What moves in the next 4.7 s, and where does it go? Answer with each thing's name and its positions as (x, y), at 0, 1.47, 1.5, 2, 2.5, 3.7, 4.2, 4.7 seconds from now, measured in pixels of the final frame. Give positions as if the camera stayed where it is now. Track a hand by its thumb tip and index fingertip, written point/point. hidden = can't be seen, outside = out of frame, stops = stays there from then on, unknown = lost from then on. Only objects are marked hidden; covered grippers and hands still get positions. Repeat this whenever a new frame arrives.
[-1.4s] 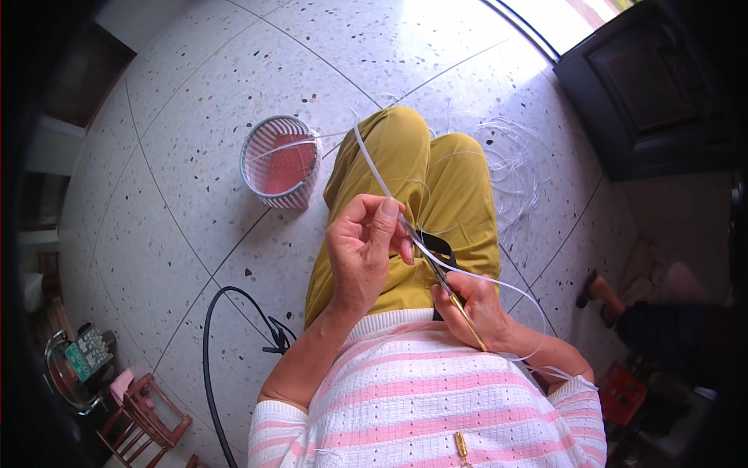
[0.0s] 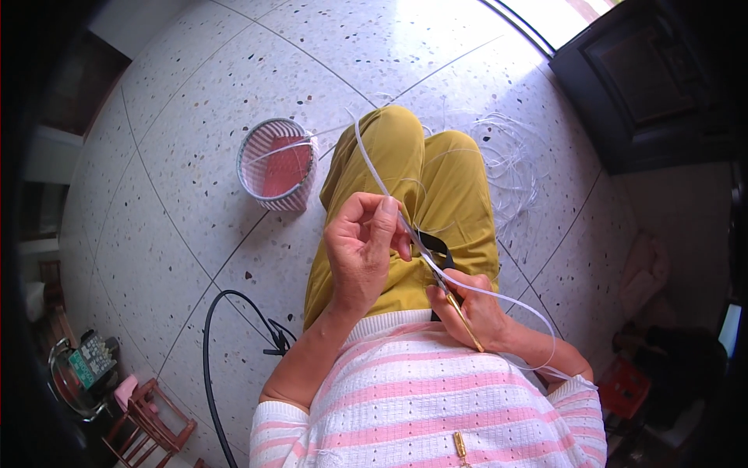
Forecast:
long white plastic strip: (399, 215) (396, 199) (395, 197) (404, 204) stops

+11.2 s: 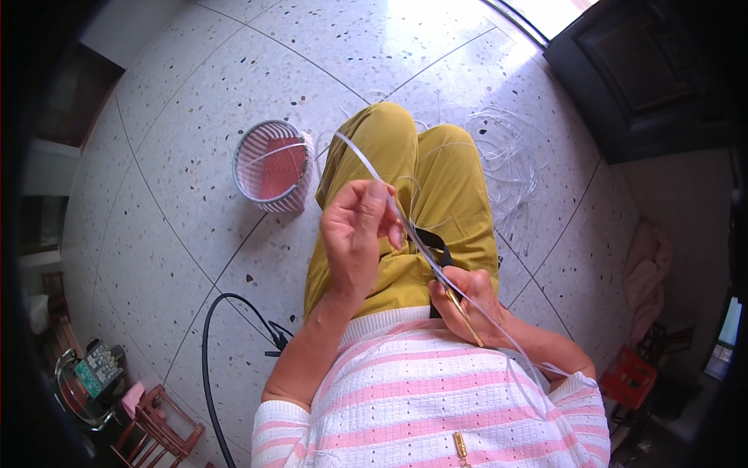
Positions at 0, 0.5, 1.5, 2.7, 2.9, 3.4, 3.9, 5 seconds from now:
left hand: (379, 186)/(389, 197) (387, 191)/(396, 204) (392, 195)/(401, 206) (391, 194)/(401, 205) (389, 194)/(402, 204) (392, 192)/(401, 205) (388, 192)/(400, 202) (381, 187)/(393, 198)

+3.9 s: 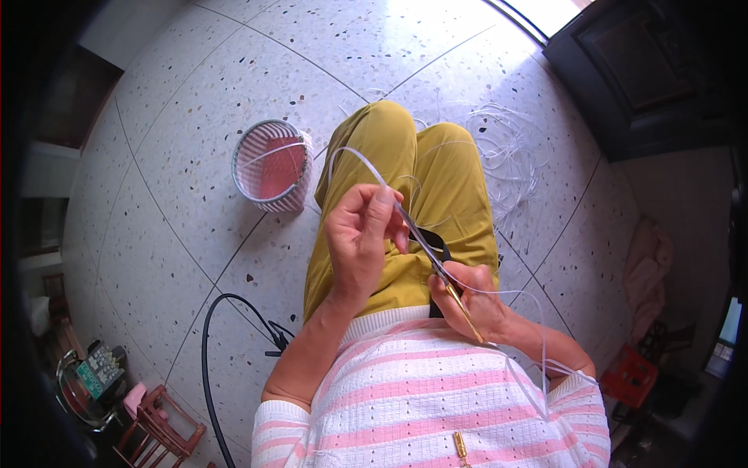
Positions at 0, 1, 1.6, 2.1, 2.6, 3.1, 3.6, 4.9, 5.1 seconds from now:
left hand: (386, 191)/(399, 201) (379, 186)/(392, 197) (390, 192)/(398, 204) (377, 185)/(390, 195) (388, 193)/(398, 202) (374, 182)/(389, 193) (387, 190)/(397, 201) stops

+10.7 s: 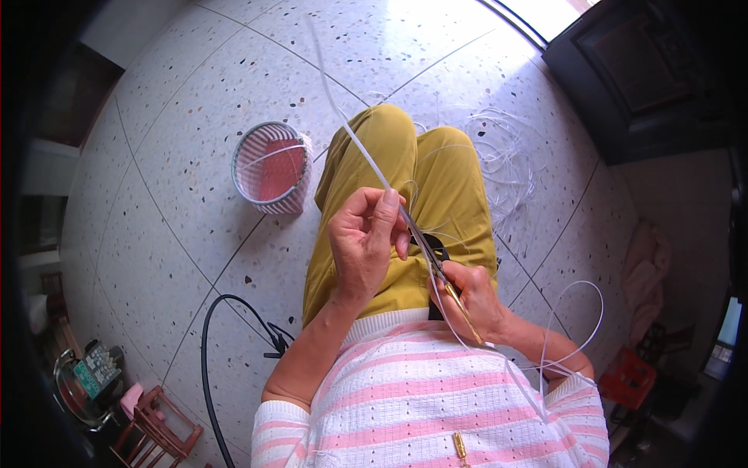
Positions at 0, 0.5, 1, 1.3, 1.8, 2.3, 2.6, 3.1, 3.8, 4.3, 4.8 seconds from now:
left hand: (392, 195)/(401, 209) (389, 191)/(398, 202) (394, 193)/(398, 203) (389, 192)/(395, 204) (392, 195)/(398, 206) (390, 195)/(396, 207) (384, 188)/(391, 200) (390, 192)/(397, 208) (394, 193)/(398, 208) (384, 189)/(389, 201) (385, 190)/(389, 199)

